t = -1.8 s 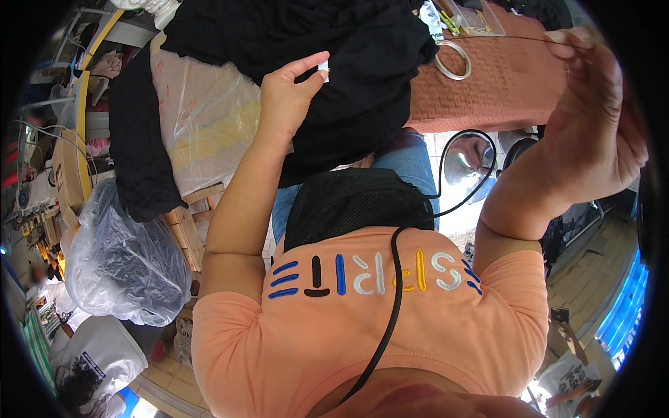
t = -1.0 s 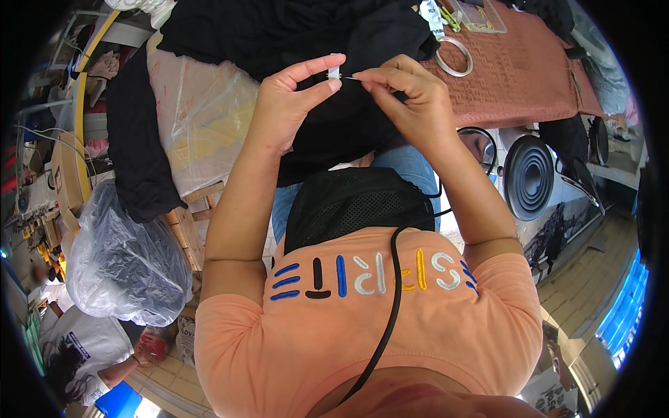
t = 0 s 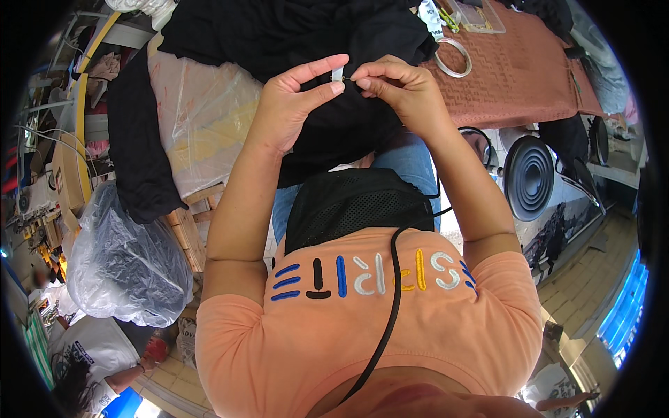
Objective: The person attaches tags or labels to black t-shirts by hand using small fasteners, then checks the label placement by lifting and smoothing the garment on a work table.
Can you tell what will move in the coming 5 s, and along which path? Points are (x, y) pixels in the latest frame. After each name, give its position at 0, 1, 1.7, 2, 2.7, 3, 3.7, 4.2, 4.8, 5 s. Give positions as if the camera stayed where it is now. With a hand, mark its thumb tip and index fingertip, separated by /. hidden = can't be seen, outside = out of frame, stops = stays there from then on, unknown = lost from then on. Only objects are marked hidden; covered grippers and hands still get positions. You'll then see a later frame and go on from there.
black t-shirt: (324, 73) (323, 71) (329, 69) (326, 73) (324, 77) (324, 77) (324, 72) (338, 53) (341, 60) (343, 61)
sewing needle with thread: (348, 78) (390, 10) (540, 24) (374, 62) (348, 80) (348, 79) (347, 60) hidden hidden hidden
left hand: (340, 90)/(342, 62) (334, 77)/(330, 52) (336, 76)/(335, 51) (336, 84)/(334, 57) (344, 93)/(342, 59) (344, 92)/(343, 58) (343, 73)/(340, 42) outside (341, 74)/(328, 32) (347, 79)/(329, 35)
right hand: (361, 85)/(355, 77) (408, 0)/outside (566, 20)/(562, 8) (395, 69)/(389, 60) (370, 90)/(363, 81) (370, 89)/(364, 80) (359, 65)/(358, 43) (381, 89)/(377, 82) (365, 61)/(341, 41) (361, 61)/(342, 38)

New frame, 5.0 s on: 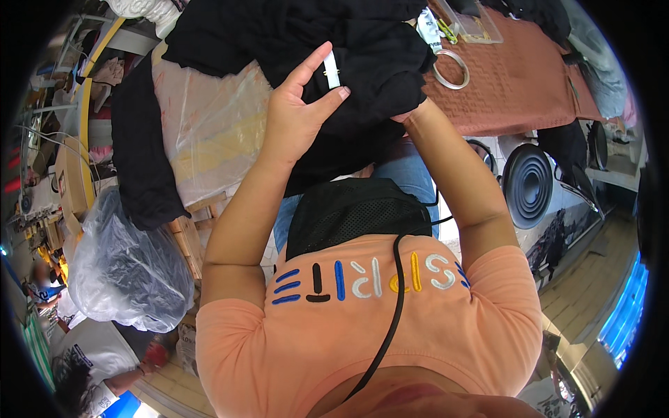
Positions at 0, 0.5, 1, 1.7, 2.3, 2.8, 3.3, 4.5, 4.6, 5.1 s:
black t-shirt: (343, 75) (344, 76) (345, 79) (345, 81) (334, 77) (342, 65) (349, 60) (348, 65) (351, 72) (354, 70)
sewing needle with thread: hidden hidden hidden hidden hidden hidden hidden (398, 39) (379, 88) (378, 87)
left hand: (347, 93)/(330, 50) (350, 96)/(335, 50) (337, 86)/(332, 60) (338, 96)/(337, 69) (307, 84)/(272, 41) (319, 62)/(331, 28) (325, 59)/(341, 30) (356, 80)/(360, 66) (356, 82)/(360, 70) (361, 81)/(362, 69)
right hand: (361, 75)/(342, 51) (368, 83)/(354, 57) (380, 73)/(359, 55) (383, 92)/(382, 57) (384, 75)/(383, 63) (377, 121)/(380, 82) (408, 42)/(393, 39) (401, 46)/(407, 35) (383, 91)/(387, 86) (403, 80)/(391, 83)

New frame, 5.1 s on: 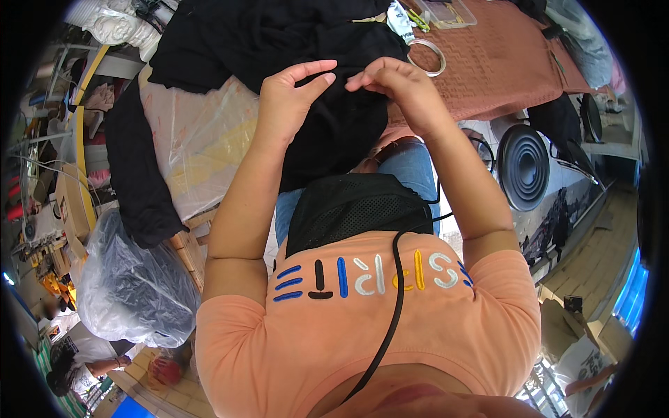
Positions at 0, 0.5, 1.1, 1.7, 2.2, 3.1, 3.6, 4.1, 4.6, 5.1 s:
sewing needle with thread: (348, 84) (451, 47) (523, 40) (395, 68) (351, 87) (352, 87) (351, 87) (344, 78) (343, 72) (341, 78)
right hand: (370, 73)/(360, 78) (447, 51)/(453, 48) (535, 48)/(530, 45) (409, 70)/(403, 64) (359, 96)/(353, 89) (361, 98)/(354, 91) (359, 94)/(354, 90) (368, 87)/(370, 80) (361, 75)/(361, 70) (357, 65)/(356, 59)

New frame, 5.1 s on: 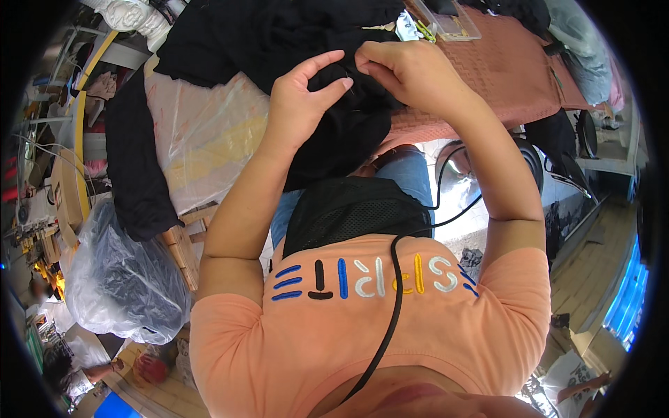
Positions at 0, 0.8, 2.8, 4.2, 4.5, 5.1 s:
black t-shirt: (324, 75) (322, 78) (320, 61) (325, 77) (323, 80) (320, 46)
sewing needle with thread: (349, 82) (317, 55) (358, 90) (346, 60) (348, 63) (386, 47)
thread snips: (423, 30) (423, 30) (423, 30) (377, 68) (375, 70) (421, 15)
left hand: (350, 83)/(340, 57) (309, 47)/(306, 38) (354, 95)/(356, 87) (336, 58)/(345, 60) (338, 60)/(347, 63) (285, 72)/(282, 70)
right hand: (365, 70)/(365, 65) (373, 159)/(367, 147) unknown

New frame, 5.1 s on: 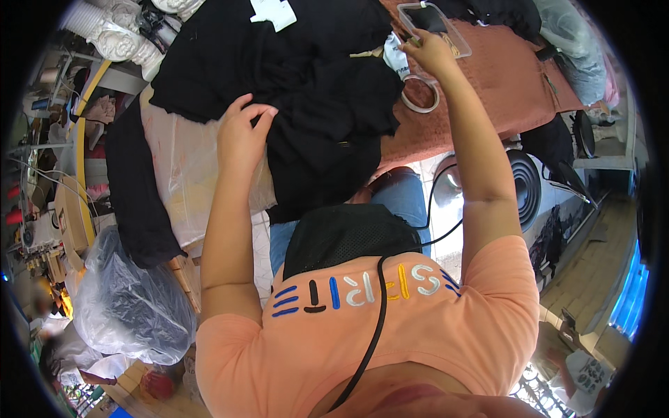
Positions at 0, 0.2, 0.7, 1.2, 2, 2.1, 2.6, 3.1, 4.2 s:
sewing needle with thread: (372, 85) (385, 79) (416, 66) (430, 67) (360, 121) (358, 120) (355, 119) (353, 121) (355, 128)
thread snips: (410, 38) (410, 54) stops
left hand: (275, 111)/(272, 108) (305, 115)/(299, 111) (263, 88)/(278, 88) (343, 122)/(333, 93) (339, 119)/(342, 118) (341, 121)/(344, 119) (349, 128)/(351, 122) (346, 124)/(339, 116) (335, 104)/(341, 100)
right hand: (396, 47)/(413, 31) (357, 65)/(360, 43) (421, 71)/(416, 69) (441, 69)/(433, 65) (367, 135)/(362, 118) (365, 136)/(358, 115) (362, 128)/(357, 118) (368, 131)/(365, 122) (366, 138)/(366, 127)

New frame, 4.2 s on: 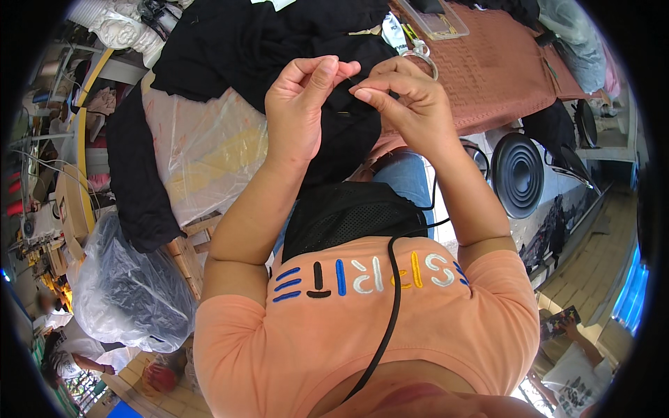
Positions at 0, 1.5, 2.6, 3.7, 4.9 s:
black t-shirt: (293, 52) (293, 52) (293, 52) (293, 52) (303, 66)
sewing needle with thread: (351, 90) (380, 68) (498, 105) (486, 103) hidden
left hand: (330, 64)/(336, 62) (362, 87)/(371, 81) (418, 137)/(423, 130) (380, 143)/(386, 128) (309, 86)/(298, 69)
right hand: (362, 99)/(362, 89) (388, 62)/(379, 67) (501, 109)/(500, 105) (490, 104)/(494, 107) (433, 69)/(436, 62)

